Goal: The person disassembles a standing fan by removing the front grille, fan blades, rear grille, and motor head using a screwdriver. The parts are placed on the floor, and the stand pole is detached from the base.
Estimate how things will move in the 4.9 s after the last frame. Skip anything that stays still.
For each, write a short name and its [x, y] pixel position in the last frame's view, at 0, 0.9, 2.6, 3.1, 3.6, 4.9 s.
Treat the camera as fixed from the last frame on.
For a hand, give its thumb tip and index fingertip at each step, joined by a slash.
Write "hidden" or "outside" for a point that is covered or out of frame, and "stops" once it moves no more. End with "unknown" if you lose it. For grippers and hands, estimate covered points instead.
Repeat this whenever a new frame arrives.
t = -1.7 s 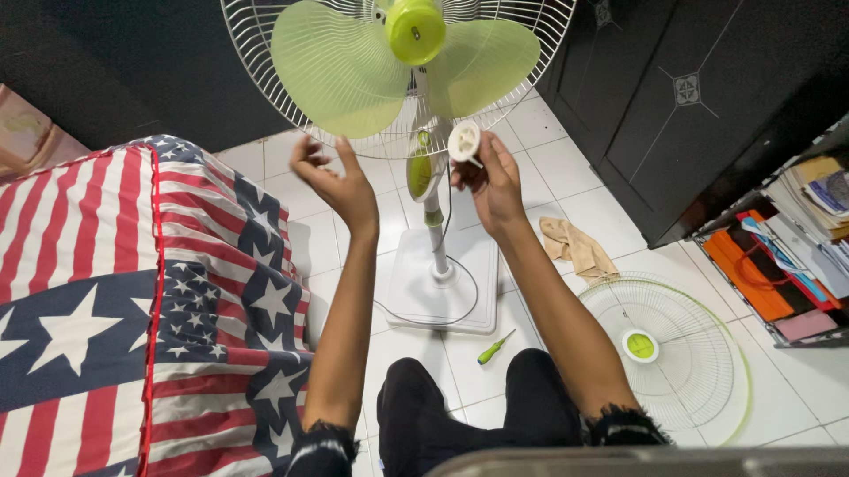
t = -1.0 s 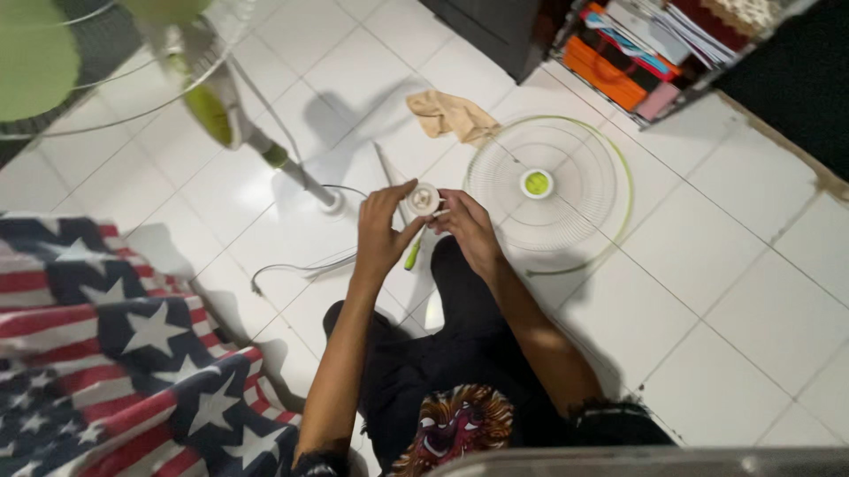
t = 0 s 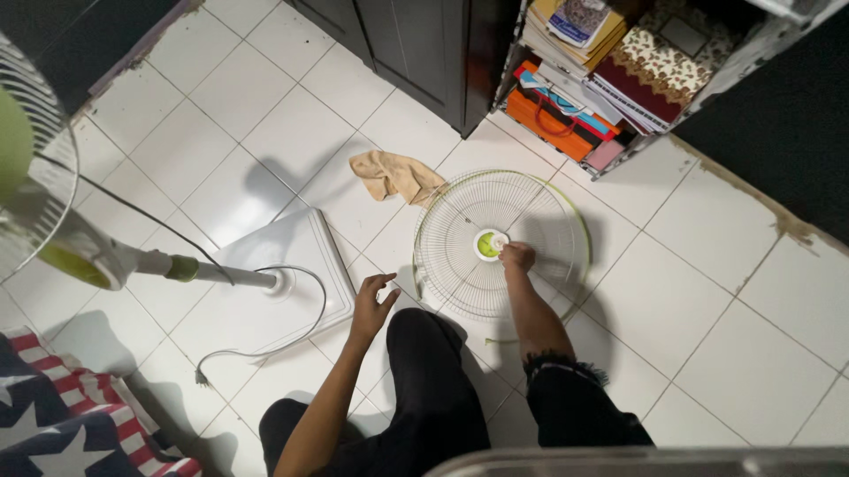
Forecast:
green three-blade fan propeller: [11, 143] [11, 143] outside outside outside outside
left hand: [400, 289]/[394, 271] [349, 290]/[345, 273] outside outside outside outside
right hand: [505, 238]/[504, 237] [455, 236]/[451, 231] outside unknown

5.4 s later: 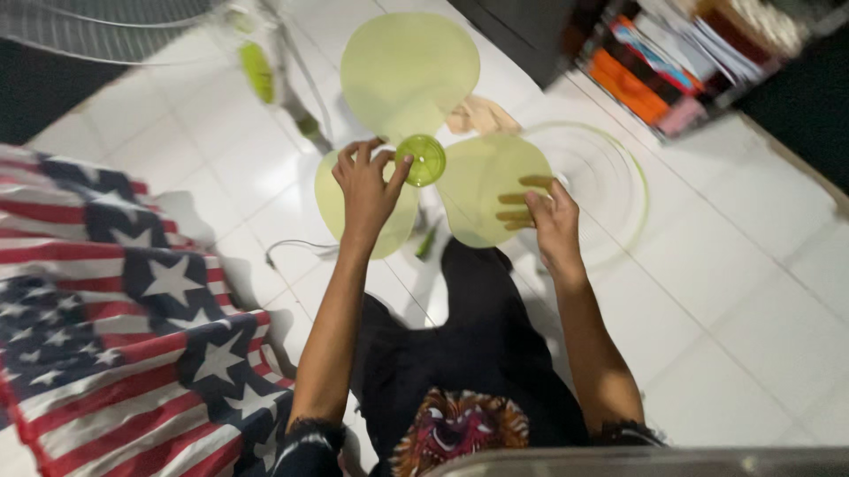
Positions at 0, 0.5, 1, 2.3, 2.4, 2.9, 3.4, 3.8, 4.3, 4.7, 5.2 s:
green three-blade fan propeller: [421, 159] [627, 173] [688, 274] [651, 298] [651, 298] [651, 298] [651, 298] hidden hidden hidden hidden
left hand: [409, 162]/[394, 159] [520, 201]/[492, 165] [525, 222]/[517, 202] [413, 215]/[408, 203] [394, 221]/[389, 210] [325, 237]/[322, 228] [294, 148]/[265, 137] [306, 93]/[229, 69] [289, 106]/[250, 76] [309, 121]/[243, 77] [308, 93]/[261, 71]
right hand: [528, 194]/[522, 182] [675, 253]/[670, 243] [674, 325]/[680, 327] [580, 230]/[598, 229] [559, 213]/[574, 208] [448, 214]/[449, 208] [399, 244]/[410, 234] [397, 240]/[409, 229] [401, 235]/[409, 226] [411, 238]/[418, 231] [413, 251]/[413, 243]

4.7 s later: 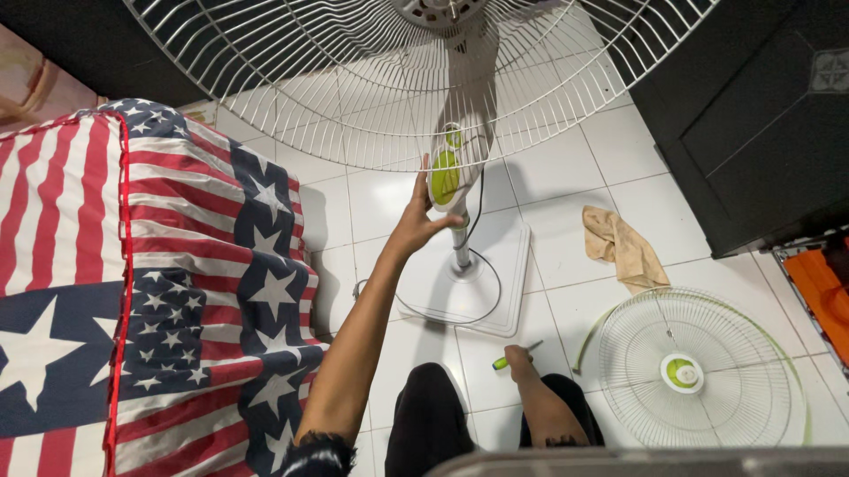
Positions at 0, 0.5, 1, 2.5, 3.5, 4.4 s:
green-handled screwdriver: [516, 355] [517, 356] [517, 362] [553, 339] [623, 295] [621, 101]
left hand: [466, 219]/[424, 154] [478, 191]/[441, 149] [473, 196]/[433, 140] [434, 93]/[414, 88] [441, 11]/outside outside
right hand: [498, 342]/[507, 333] [493, 356]/[496, 345] [498, 368]/[503, 362] [553, 355]/[543, 348] [599, 281]/[597, 309] [611, 80]/[607, 96]

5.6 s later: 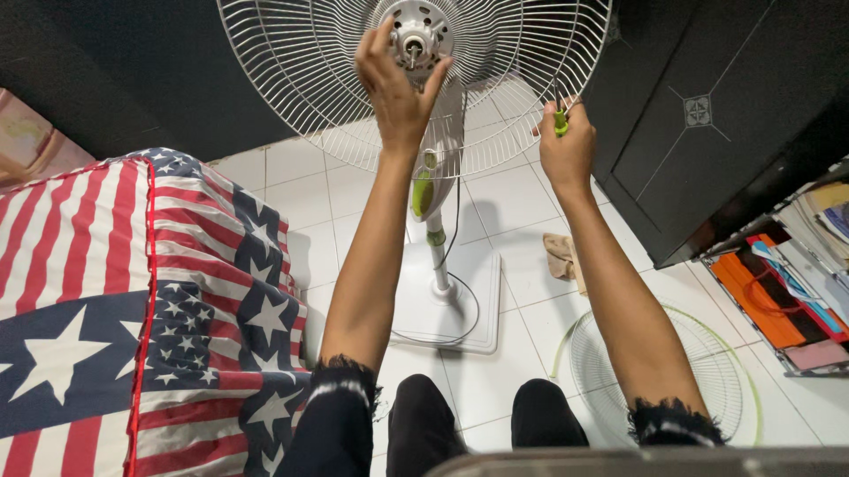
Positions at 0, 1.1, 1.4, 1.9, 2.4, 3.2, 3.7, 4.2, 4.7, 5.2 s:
green-handled screwdriver: [560, 119] [565, 116] [535, 125] [438, 71] [436, 79] [438, 87] [443, 80] [433, 82] [428, 79] [439, 76]
left hand: [452, 61]/[393, 29] [294, 99]/[254, 74] [303, 113]/[252, 83] [317, 126]/[257, 90] [313, 125]/[254, 92] [314, 124]/[247, 89] [312, 124]/[245, 92] stops
right hand: [548, 105]/[548, 114] [551, 101]/[555, 107] [518, 96]/[541, 87] [404, 59]/[447, 35] [411, 64]/[455, 13] [432, 87]/[444, 24] [431, 85]/[450, 12] [427, 90]/[428, 10] [429, 91]/[410, 15] [434, 88]/[418, 17]

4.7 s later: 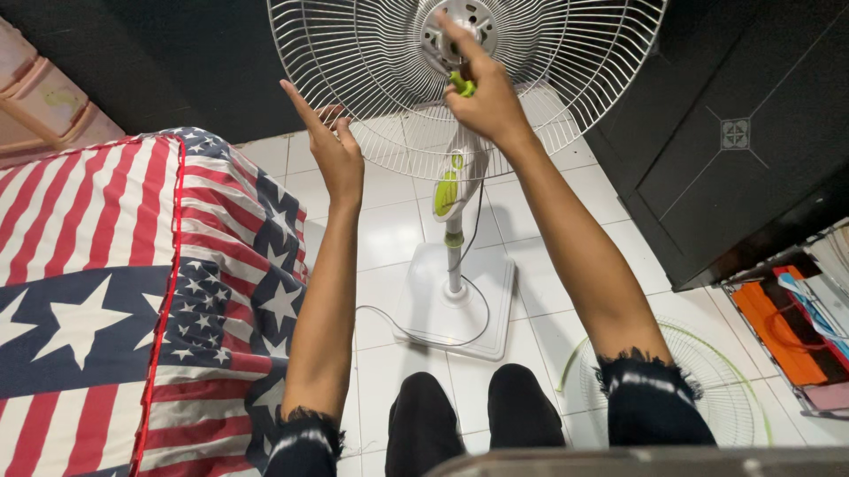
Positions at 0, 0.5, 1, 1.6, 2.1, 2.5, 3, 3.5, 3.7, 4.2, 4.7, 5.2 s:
green-handled screwdriver: [460, 83] [471, 81] [469, 80] [500, 89] [501, 97] [502, 111] [501, 113] stops
left hand: [342, 123]/[282, 86] [339, 124]/[278, 89] [340, 125]/[279, 89] [434, 103]/[409, 50] [433, 101]/[435, 70] [437, 102]/[433, 49] [433, 102]/[434, 46] [451, 86]/[442, 27] [452, 76]/[434, 32] [454, 80]/[426, 31] [469, 60]/[422, 52] [456, 90]/[423, 42]
right hand: [460, 95]/[448, 18] [464, 92]/[456, 21] [466, 88]/[472, 22] [473, 88]/[479, 40] [477, 92]/[486, 33] [484, 100]/[481, 48] [490, 91]/[477, 48] [489, 92]/[478, 49] [491, 92]/[476, 52] [490, 91]/[475, 50] [485, 95]/[475, 50] [482, 98]/[474, 54]

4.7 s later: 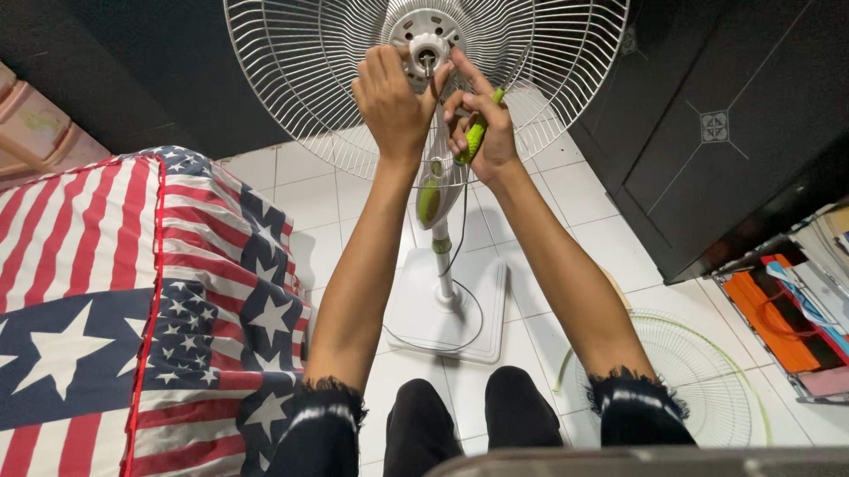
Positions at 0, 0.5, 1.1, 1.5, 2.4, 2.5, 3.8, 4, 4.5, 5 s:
left hand: [451, 63]/[404, 57] [440, 93]/[405, 48] [439, 94]/[410, 59] [441, 92]/[412, 46] [436, 94]/[407, 73] [437, 91]/[396, 45] [440, 74]/[416, 35] [453, 72]/[411, 70] [437, 81]/[414, 31] [451, 73]/[409, 65]

